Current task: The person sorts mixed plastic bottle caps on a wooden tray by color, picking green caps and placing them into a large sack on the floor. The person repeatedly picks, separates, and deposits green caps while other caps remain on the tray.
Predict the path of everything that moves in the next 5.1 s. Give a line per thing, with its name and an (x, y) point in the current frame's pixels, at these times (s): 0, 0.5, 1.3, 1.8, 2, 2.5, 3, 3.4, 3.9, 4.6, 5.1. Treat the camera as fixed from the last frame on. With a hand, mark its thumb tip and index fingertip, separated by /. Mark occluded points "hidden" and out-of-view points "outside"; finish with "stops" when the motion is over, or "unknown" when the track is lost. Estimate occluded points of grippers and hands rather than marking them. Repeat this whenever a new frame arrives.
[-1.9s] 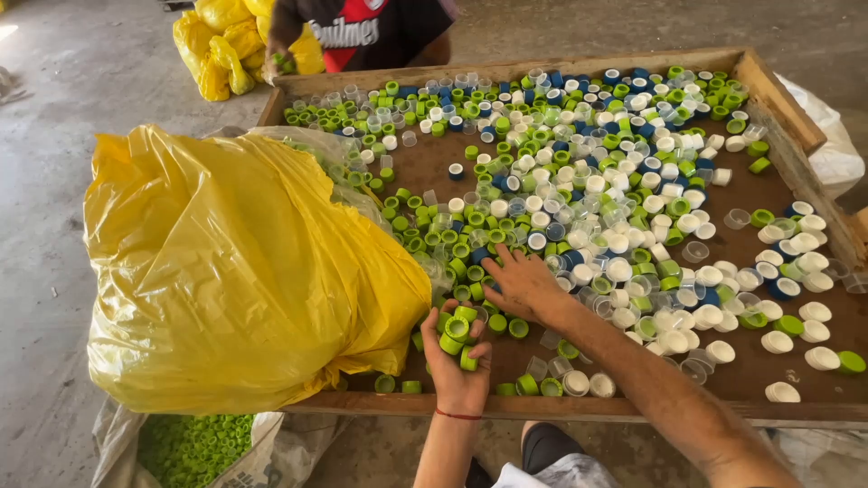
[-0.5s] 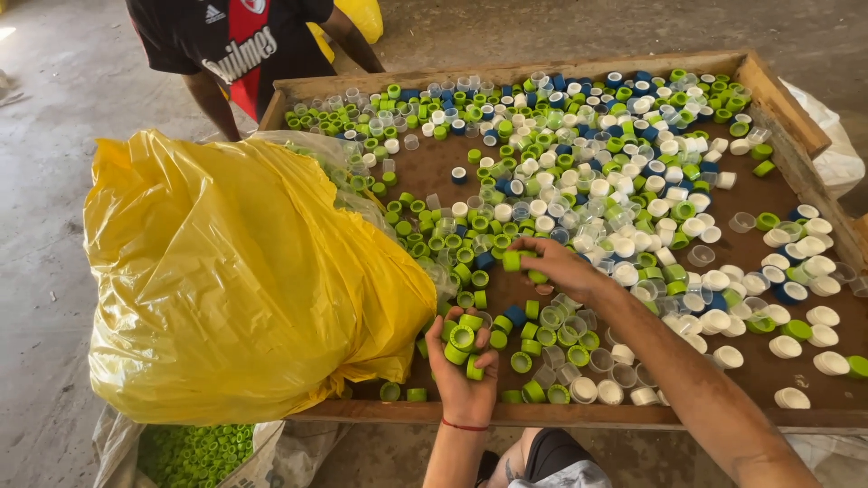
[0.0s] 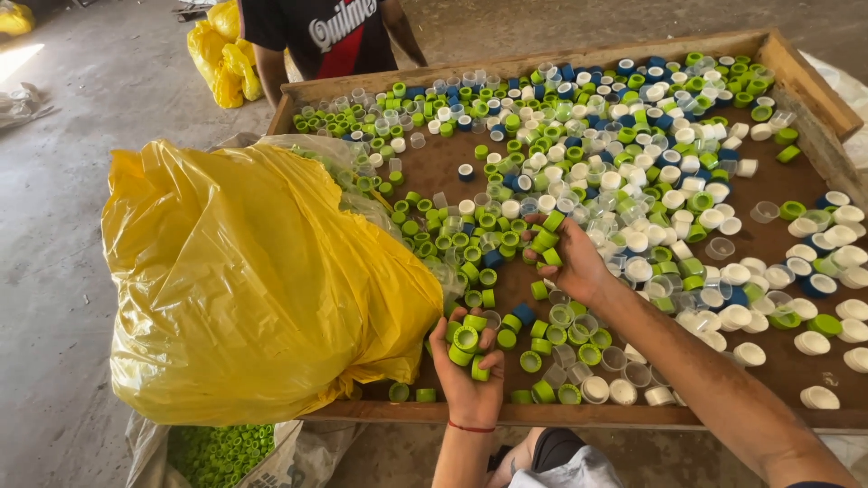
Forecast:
small handful of green bottle caps: (547, 240) (558, 242) (552, 247) (534, 260) (522, 269) (490, 284) (493, 287) (483, 299) (488, 300) (495, 302) (531, 251)
right hand: (550, 223)/(529, 222) (563, 222)/(555, 231) (549, 206)/(548, 233) (522, 236)/(523, 232) (499, 274)/(507, 263) (502, 301)/(480, 288) (499, 306)/(480, 291) (492, 314)/(476, 311) (483, 319)/(481, 308) (486, 320)/(485, 304) (528, 248)/(529, 228)

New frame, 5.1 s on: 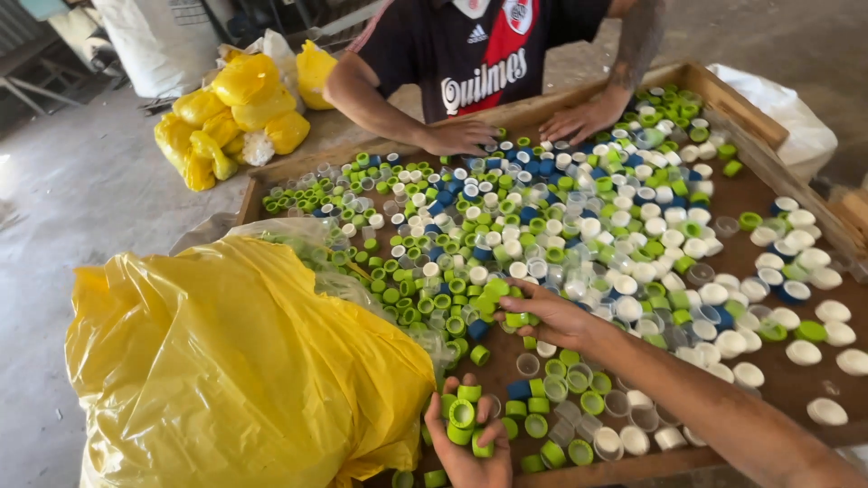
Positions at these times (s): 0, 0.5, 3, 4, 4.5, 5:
handful of green bottle caps: (465, 418) (464, 412) hidden hidden hidden outside
small handful of green bottle caps: (507, 304) (504, 297) hidden hidden hidden outside

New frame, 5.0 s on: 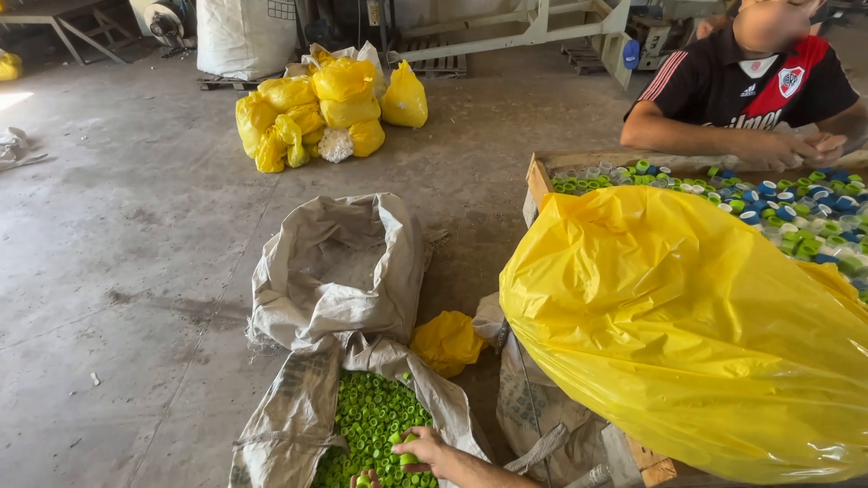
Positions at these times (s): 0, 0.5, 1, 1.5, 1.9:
handful of green bottle caps: (364, 480) (336, 459) (318, 461) outside outside
small handful of green bottle caps: (404, 449) (363, 410) (337, 396) (341, 409) (343, 405)
left hand: (333, 469)/(340, 466) (319, 446)/(326, 446) (302, 453)/(302, 452) outside outside
right hand: (392, 449)/(399, 434) (352, 410)/(357, 401) (325, 399)/(324, 387) (328, 411)/(328, 401) (330, 411)/(332, 404)

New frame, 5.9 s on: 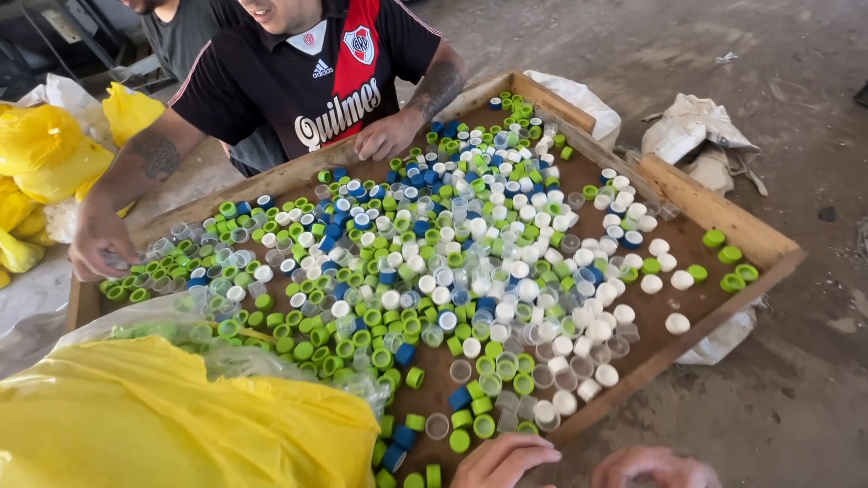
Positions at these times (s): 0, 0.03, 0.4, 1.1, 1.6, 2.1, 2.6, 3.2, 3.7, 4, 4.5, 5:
bunch of clear plastic caps: hidden hidden hidden hidden (492, 304) (490, 317) hidden hidden (523, 322) (507, 309) (493, 316) (491, 314)
bunch of clear plastic caps: hidden hidden hidden hidden (535, 319) (540, 286) (541, 277) (547, 284) (548, 296) (554, 289) (561, 283) (557, 279)
left hand: (562, 476)/(562, 457) (562, 462)/(558, 443) (526, 396)/(506, 361) (536, 337)/(516, 300) (502, 308)/(500, 289) (508, 311)/(506, 307) (532, 340)/(515, 325) (530, 347)/(520, 329) (527, 322)/(521, 311) (508, 305)/(515, 295) (495, 307)/(498, 293) (498, 305)/(496, 284)

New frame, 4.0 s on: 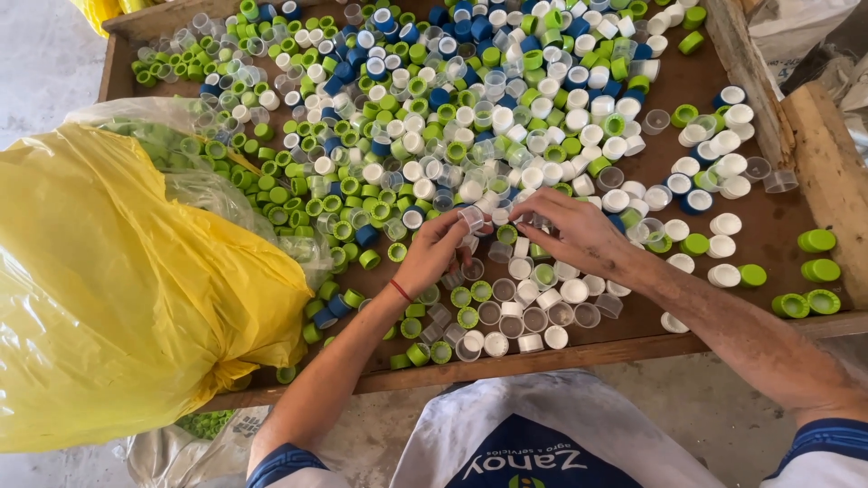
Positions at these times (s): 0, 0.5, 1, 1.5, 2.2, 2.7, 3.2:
bunch of clear plastic caps: (468, 224) (447, 226) (446, 223) (471, 257) (463, 248) (458, 242) hidden
bunch of clear plastic caps: (530, 222) (540, 219) (538, 212) (509, 246) hidden hidden hidden
left hand: (469, 220)/(487, 211) (450, 218)/(467, 203) (454, 216)/(468, 191) (497, 245)/(506, 235) (508, 255)/(519, 251) (478, 240)/(483, 238) (496, 272)/(489, 265)
right hand: (519, 225)/(510, 215) (522, 227)/(520, 205) (527, 219)/(527, 209) (516, 254)/(495, 230) (508, 266)/(488, 235) (525, 267)/(522, 260) (532, 271)/(510, 254)

